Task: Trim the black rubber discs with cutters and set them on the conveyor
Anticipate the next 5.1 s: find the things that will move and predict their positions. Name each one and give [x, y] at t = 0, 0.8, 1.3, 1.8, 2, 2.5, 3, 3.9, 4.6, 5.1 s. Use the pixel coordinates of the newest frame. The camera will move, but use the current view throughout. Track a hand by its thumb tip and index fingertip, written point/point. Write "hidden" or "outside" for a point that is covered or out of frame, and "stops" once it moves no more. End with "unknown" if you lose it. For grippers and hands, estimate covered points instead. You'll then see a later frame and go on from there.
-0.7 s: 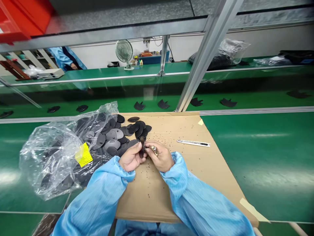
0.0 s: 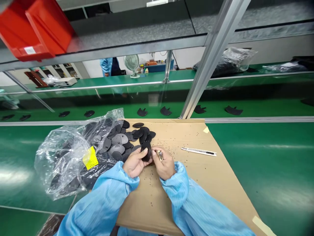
small metal cutters: [160, 155] [164, 149] [163, 147] [153, 152] [152, 152] [152, 153] [152, 153] [146, 158] [145, 160] [154, 145]
black rubber oval piece: [146, 151] [115, 109] stops
black notched rubber piece: [142, 113] [141, 111] [143, 106] [134, 148] [132, 149] [131, 150] [131, 149] [134, 153] [137, 155] [135, 148]
left hand: [147, 148]/[147, 148] [137, 109]/[132, 106] [144, 110]/[142, 109] [139, 147]/[136, 146] [139, 147]/[137, 146] [139, 149]/[137, 149] [139, 147]/[137, 147] [137, 145]/[139, 143] [138, 146]/[141, 145] [135, 143]/[132, 143]
right hand: [154, 151]/[151, 149] [156, 146]/[157, 147] [157, 146]/[159, 141] [150, 153]/[150, 144] [149, 153]/[149, 144] [153, 153]/[149, 146] [151, 153]/[148, 149] [146, 160]/[143, 151] [149, 163]/[145, 156] [151, 146]/[149, 140]

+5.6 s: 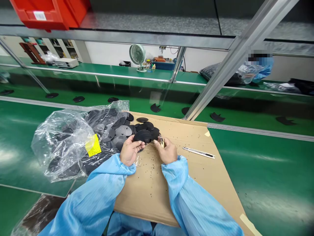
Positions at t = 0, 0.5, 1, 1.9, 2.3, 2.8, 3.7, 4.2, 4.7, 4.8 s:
small metal cutters: [161, 142] [162, 137] [165, 144] [159, 148] [158, 148] [160, 151] [157, 154] [156, 156] [165, 145] [164, 146]
black notched rubber piece: [142, 136] [142, 138] [144, 141] [147, 148] [147, 146] [147, 146] [146, 148] [147, 149] [142, 116] [133, 103]
black rubber disc: [156, 135] [158, 138] [153, 144] [153, 150] [153, 148] hidden hidden hidden hidden hidden
left hand: [142, 142]/[139, 137] [142, 146]/[141, 138] [147, 142]/[148, 138] [150, 151]/[148, 145] [150, 150]/[147, 146] [147, 145]/[148, 144] [145, 144]/[150, 143] [148, 146]/[150, 145] [143, 115]/[140, 109] [134, 104]/[132, 98]
right hand: [155, 140]/[157, 138] [158, 140]/[162, 135] [157, 143]/[158, 141] [148, 152]/[150, 142] [149, 151]/[149, 143] [153, 149]/[151, 147] [151, 152]/[149, 147] [152, 154]/[148, 151] [160, 142]/[160, 139] [159, 142]/[158, 139]

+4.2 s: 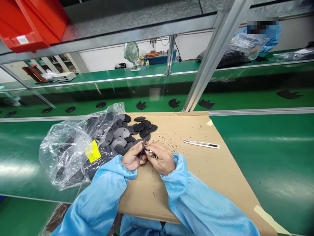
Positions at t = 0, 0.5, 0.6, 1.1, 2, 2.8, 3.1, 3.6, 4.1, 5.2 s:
small metal cutters: [152, 154] [162, 142] [161, 143] [161, 142] [156, 142] [152, 143] [155, 143] [150, 148] [147, 152] hidden
black notched rubber piece: [143, 148] [135, 116] [126, 105] [111, 105] stops
black notched rubber piece: [141, 106] [141, 106] [141, 106] [143, 102] [139, 136] [135, 138] [137, 135] [137, 143] [139, 144] [132, 136]
left hand: [143, 145]/[147, 144] [137, 115]/[133, 110] [127, 105]/[125, 100] [142, 104]/[136, 101] [141, 138]/[140, 137] [139, 139]/[138, 138] [140, 138]/[138, 133] [139, 137]/[140, 135] [140, 137]/[142, 136] [137, 136]/[137, 132]
right hand: [148, 153]/[144, 150] [156, 140]/[156, 136] [156, 140]/[155, 137] [155, 138]/[155, 139] [152, 142]/[154, 132] [155, 145]/[150, 136] [154, 144]/[151, 136] [150, 150]/[146, 140] [149, 154]/[144, 144] [148, 140]/[145, 132]

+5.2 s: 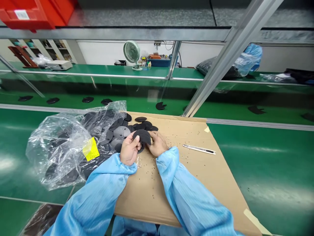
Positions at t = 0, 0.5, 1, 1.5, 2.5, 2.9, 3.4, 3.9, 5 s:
small metal cutters: hidden [161, 136] [164, 142] [161, 143] [158, 147] [157, 151] [155, 153] [157, 152] [168, 141]
black notched rubber piece: [142, 137] [133, 135] [148, 142] [149, 143] [151, 141] [152, 143] [152, 146] [153, 145] [130, 101]
black rubber disc: hidden [153, 132] [152, 144] [152, 144] hidden hidden hidden hidden hidden
left hand: [140, 137]/[139, 132] [139, 136]/[138, 135] [150, 146]/[148, 138] [149, 147]/[148, 141] [145, 142]/[146, 139] [144, 142]/[146, 141] [144, 143]/[147, 144] [143, 143]/[148, 145] [141, 103]/[139, 99]
right hand: [148, 141]/[146, 133] [153, 137]/[156, 131] [154, 143]/[157, 139] [151, 144]/[154, 137] [148, 151]/[148, 143] [151, 148]/[149, 146] [150, 150]/[147, 147] [151, 148]/[149, 146] [162, 137]/[161, 138]

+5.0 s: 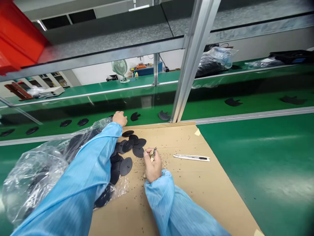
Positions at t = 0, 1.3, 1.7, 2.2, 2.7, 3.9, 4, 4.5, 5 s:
small metal cutters: [153, 155] [131, 165] [132, 165] [134, 166] [130, 170] [130, 176] [132, 172] [139, 164] [145, 157]
black notched rubber piece: [112, 117] [74, 133] stops
black notched rubber piece: [135, 117] [108, 162] [107, 162] [109, 162] [111, 168] [112, 172] [112, 170] [117, 164] [111, 163]
black rubber disc: hidden [135, 152] [135, 152] [135, 152] [135, 152] [135, 152] [135, 152] [136, 156] [137, 161]
left hand: [126, 117]/[124, 113] [117, 158]/[118, 156] [117, 159]/[119, 158] [118, 159]/[119, 158] [117, 160]/[119, 152] [120, 161]/[124, 157] [119, 160]/[122, 154] [120, 162]/[121, 156] [119, 160]/[120, 154]
right hand: [146, 152]/[146, 152] [129, 168]/[129, 156] [130, 167]/[128, 157] [134, 166]/[130, 159] [130, 172]/[126, 162] [132, 178]/[124, 174] [133, 174]/[127, 167] [136, 160]/[135, 153] [143, 160]/[141, 156]

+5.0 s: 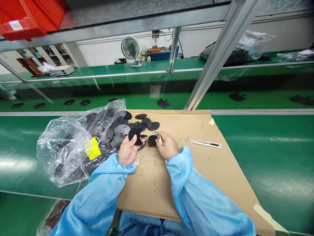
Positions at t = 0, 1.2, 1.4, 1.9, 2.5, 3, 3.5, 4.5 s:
small metal cutters: [159, 138] [156, 141] [155, 144] [154, 146] [157, 141] [155, 142] [157, 141] [154, 147]
black notched rubber piece: [135, 136] [140, 140] [141, 144] [140, 146] [140, 141] [137, 140] [140, 142] [144, 142]
black rubber disc: [153, 140] [149, 142] [149, 146] [148, 148] [145, 141] [145, 142] [148, 144] hidden
left hand: [137, 136]/[137, 132] [145, 143]/[143, 140] [145, 146]/[142, 143] [145, 149]/[142, 146] [142, 140]/[142, 135] [144, 142]/[142, 137] [145, 144]/[143, 140] [144, 140]/[147, 144]
right hand: [157, 140]/[155, 137] [146, 144]/[150, 136] [145, 148]/[146, 139] [145, 151]/[144, 143] [150, 144]/[149, 139] [148, 143]/[148, 140] [148, 145]/[149, 140] [149, 145]/[147, 144]

